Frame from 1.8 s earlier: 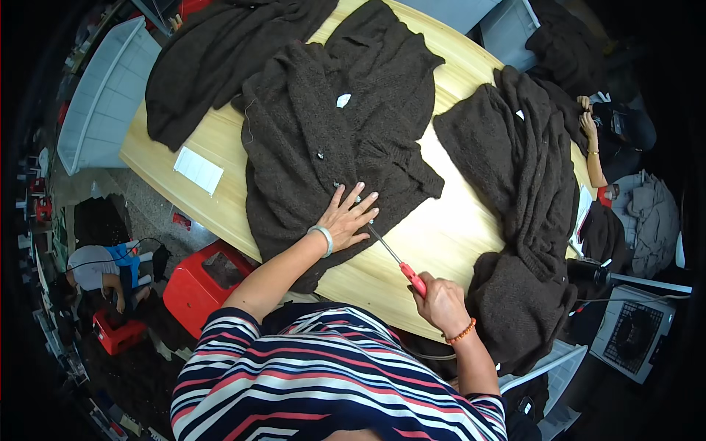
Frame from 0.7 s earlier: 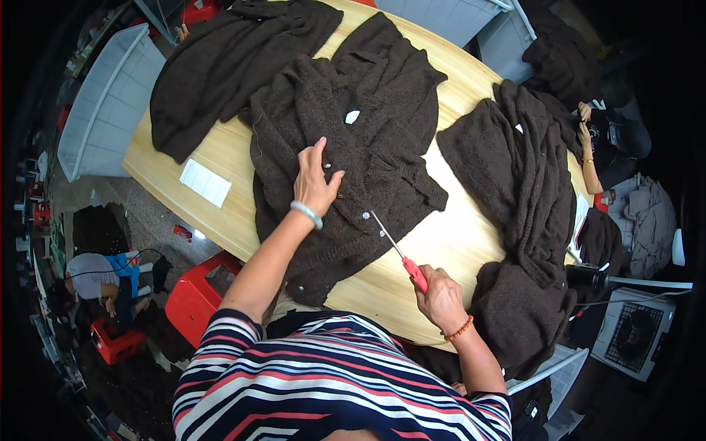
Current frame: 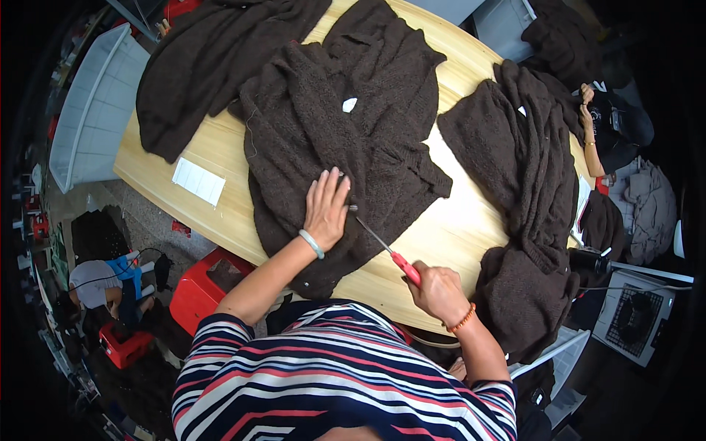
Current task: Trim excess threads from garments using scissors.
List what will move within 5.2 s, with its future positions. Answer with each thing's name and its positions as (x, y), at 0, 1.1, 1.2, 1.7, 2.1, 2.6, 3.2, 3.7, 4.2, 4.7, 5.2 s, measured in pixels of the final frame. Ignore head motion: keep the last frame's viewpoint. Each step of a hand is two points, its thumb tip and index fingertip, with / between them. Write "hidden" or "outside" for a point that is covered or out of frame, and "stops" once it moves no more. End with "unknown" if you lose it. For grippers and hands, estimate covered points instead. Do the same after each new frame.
red-handled corded trimming tool: (397, 258) (435, 283) (434, 281) (406, 287) (408, 241) (323, 210) (421, 110) (489, 264) (407, 332) (444, 297) (453, 281)
dark brown knit cardigan: (311, 171) (263, 161) (268, 169) (274, 201) (288, 201) (277, 193) (304, 183) (357, 199) (361, 201) (373, 199) (375, 196)
left hand: (339, 206)/(346, 178) (164, 189)/(145, 179) (197, 203)/(178, 185) (333, 292)/(342, 276) (305, 273)/(295, 249) (309, 281)/(300, 264) (335, 280)/(337, 267) (396, 288)/(385, 263) (384, 271)/(384, 266) (421, 232)/(413, 217) (432, 218)/(429, 209)
right hand: (409, 278)/(417, 277) (438, 303)/(440, 295) (439, 302)/(440, 294) (408, 302)/(408, 295) (400, 261)/(399, 252) (333, 234)/(330, 198) (404, 143)/(399, 128) (477, 270)/(480, 261) (412, 345)/(418, 337) (440, 311)/(446, 306) (448, 298)/(454, 295)

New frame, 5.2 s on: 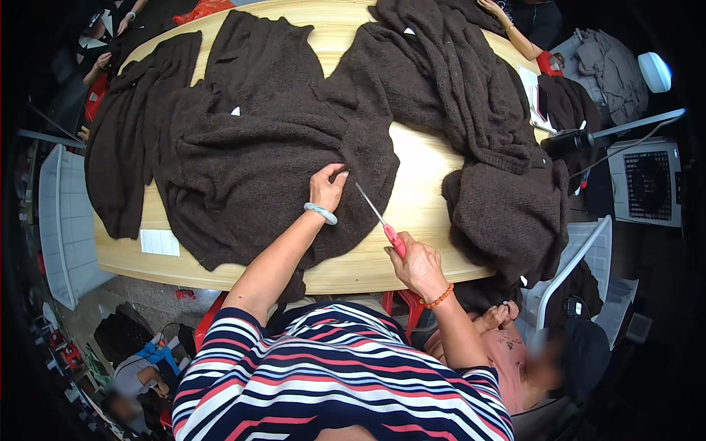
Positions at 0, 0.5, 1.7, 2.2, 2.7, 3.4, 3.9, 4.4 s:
red-handled corded trimming tool: (388, 229) (372, 240) (376, 267) (374, 277) (378, 271) (329, 274) hidden hidden
dark brown knit cardigan: (281, 182) (281, 178) (278, 185) (277, 176) (271, 192) (248, 194) (269, 210) (558, 191)
left hand: (347, 175)/(343, 168) (339, 180)/(336, 174) (326, 226)/(319, 220) (322, 212)/(321, 207) (317, 235)/(312, 235) (187, 244)/(182, 240) (219, 376)/(212, 327) (649, 317)/(668, 276)
right hand: (389, 249)/(399, 243) (383, 257)/(393, 249) (381, 286)/(390, 280) (386, 292)/(391, 284) (382, 292)/(389, 283) (336, 292)/(345, 283) (306, 241)/(312, 227) (562, 239)/(567, 228)

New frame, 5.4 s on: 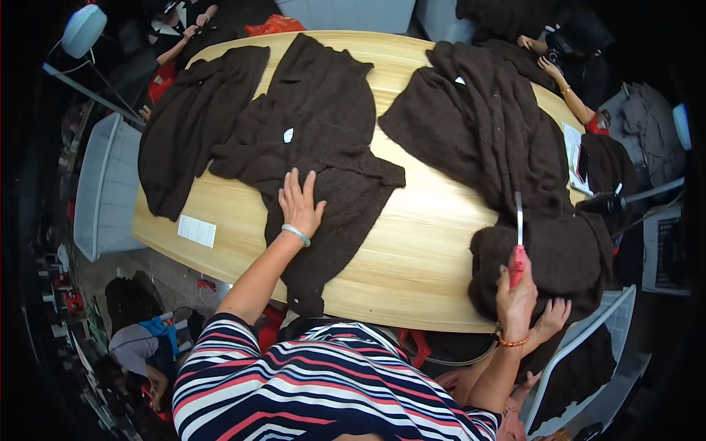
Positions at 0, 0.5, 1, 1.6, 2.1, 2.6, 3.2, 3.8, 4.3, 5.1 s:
red-handled corded trimming tool: (518, 252) (369, 157) (413, 159) (333, 77) (351, 178) (364, 206) (327, 247) (329, 242) (300, 281) (299, 276)
dark brown knit cardigan: (329, 190) (312, 193) (285, 185) (270, 153) (289, 142) (285, 147) (300, 157) (292, 159) (291, 166) (283, 169)
left hand: (322, 205)/(311, 175) (296, 277)/(273, 246) (254, 261)/(252, 258) (247, 214)/(237, 190) (254, 186)/(243, 162) (298, 210)/(288, 182) (307, 193)/(306, 187) (296, 215)/(290, 200) (280, 257)/(277, 235) (267, 253)/(262, 244)
right hand: (505, 269)/(520, 250) (362, 180)/(380, 150) (395, 175)/(402, 180) (326, 99)/(333, 85) (349, 196)/(354, 182) (362, 225)/(367, 210) (332, 262)/(341, 254) (329, 259)/(339, 252) (308, 290)/(318, 285) (305, 287)/(310, 278)

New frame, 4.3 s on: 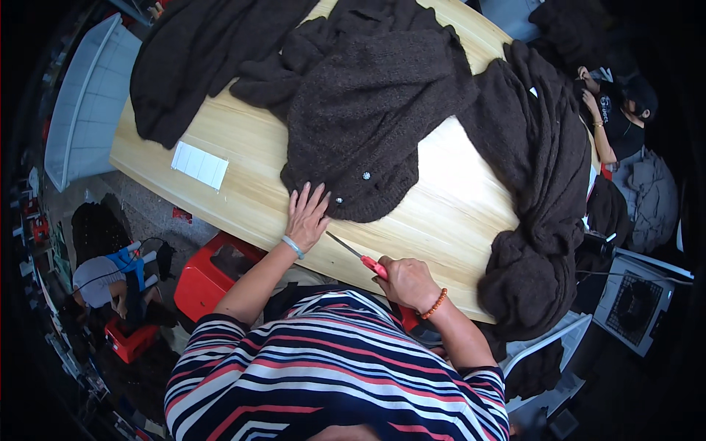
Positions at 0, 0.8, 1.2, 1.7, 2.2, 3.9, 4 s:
red-handled corded trimming tool: (367, 261) (367, 255) (387, 256) (458, 194) (450, 173) (556, 108) (557, 128)
dark brown knit cardigan: (370, 116) (366, 118) (362, 114) (376, 96) (416, 163) (421, 137) (424, 142)
left hand: (324, 218)/(327, 192) (313, 213)/(310, 201) (341, 200)/(342, 189) (392, 166)/(387, 163) (389, 233)/(391, 206) (322, 217)/(338, 204) (331, 228)/(347, 216)
right hand: (379, 274)/(389, 268) (375, 269)/(380, 260) (391, 273)/(400, 263) (445, 211)/(452, 201) (445, 192)/(451, 180) (530, 115)/(534, 100) (529, 135)/(534, 120)

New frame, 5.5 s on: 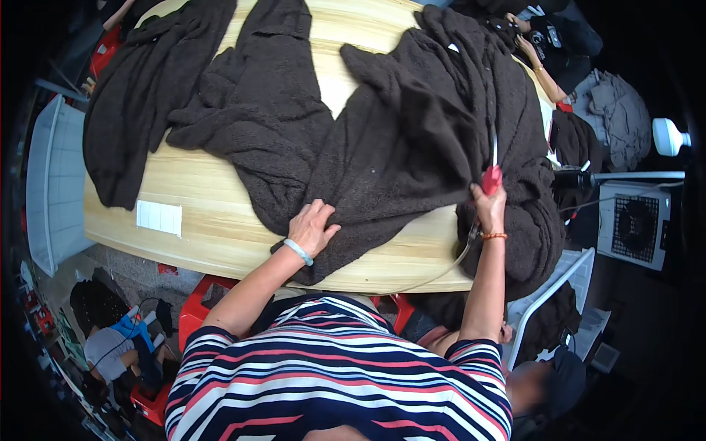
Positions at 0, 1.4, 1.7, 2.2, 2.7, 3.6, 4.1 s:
red-handled corded trimming tool: (492, 174) (334, 220) (360, 223) (353, 273) (341, 264) (362, 247) (411, 215)
dark brown knit cardigan: (392, 154) (382, 153) (379, 158) (375, 166) (376, 142) (374, 145) (326, 201)
left hand: (334, 228)/(329, 214) (353, 228)/(354, 198) unknown
right hand: (470, 183)/(481, 172) (345, 232)/(354, 222) (366, 243)/(378, 230) (365, 285)/(374, 273) (353, 276)/(363, 265) (362, 263)/(376, 254) (400, 224)/(406, 220)

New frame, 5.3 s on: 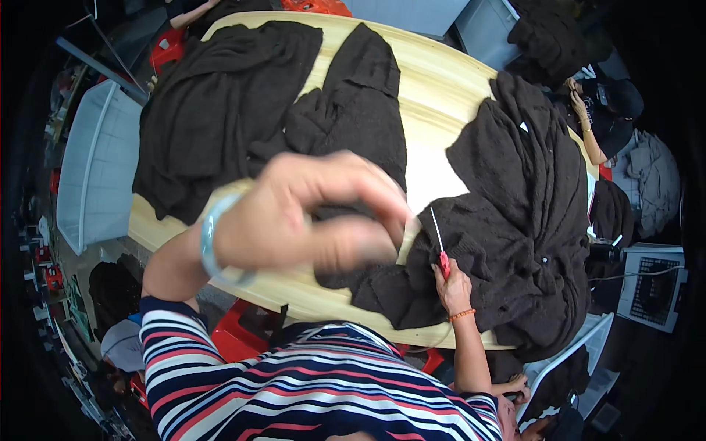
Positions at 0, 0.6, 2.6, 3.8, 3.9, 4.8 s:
red-handled corded trimming tool: (443, 258) (446, 287) (443, 283) (438, 277) (443, 281) (461, 285)
right hand: (436, 268)/(446, 267) (442, 300)/(450, 298) (443, 298)/(450, 297) (441, 294)/(449, 291) (443, 297)/(451, 293) (456, 297)/(461, 288)

